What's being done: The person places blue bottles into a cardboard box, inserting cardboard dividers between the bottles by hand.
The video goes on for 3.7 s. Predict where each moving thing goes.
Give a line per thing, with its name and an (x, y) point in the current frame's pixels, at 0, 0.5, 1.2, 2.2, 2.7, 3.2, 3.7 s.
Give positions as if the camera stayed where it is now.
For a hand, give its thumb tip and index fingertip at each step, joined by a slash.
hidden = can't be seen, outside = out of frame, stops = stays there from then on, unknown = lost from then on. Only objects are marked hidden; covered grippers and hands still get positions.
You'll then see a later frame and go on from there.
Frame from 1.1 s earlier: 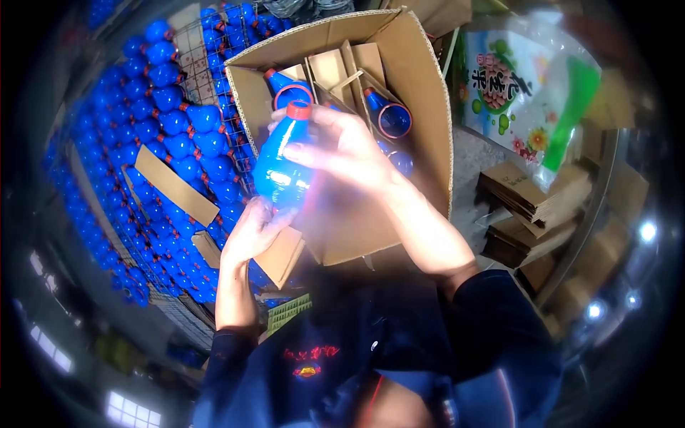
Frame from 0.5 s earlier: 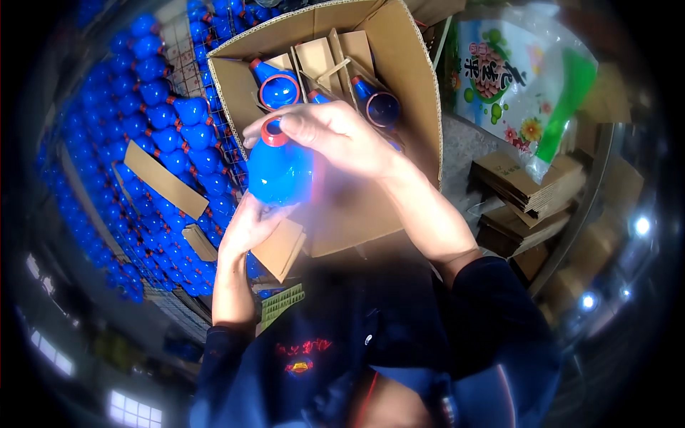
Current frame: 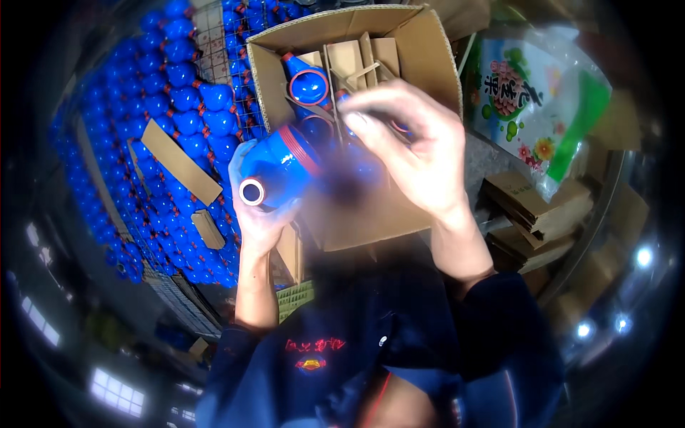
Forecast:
blue bottle with red rims: (278, 169) (274, 185) (283, 188) (365, 84) (354, 72) stops
blue bottle with red rims: (217, 96) (217, 96) (217, 96) (225, 92) (249, 162) (352, 139) (400, 58)
brown cardboard divider strips: (289, 251) (305, 259) (283, 268) (245, 118) (247, 256) (317, 272) (215, 89)
left hand: (303, 199)/(256, 144) (315, 209)/(241, 159) (305, 222)/(268, 160) (224, 110)/(235, 105) (231, 203)/(257, 227) (296, 239)/(305, 233) (194, 90)/(184, 93)
right hand: (348, 125)/(345, 109) (331, 183)/(337, 173) (334, 188)/(339, 139) (339, 52)/(351, 42) (298, 104)/(271, 114) (390, 98)/(336, 102) (396, 48)/(406, 35)

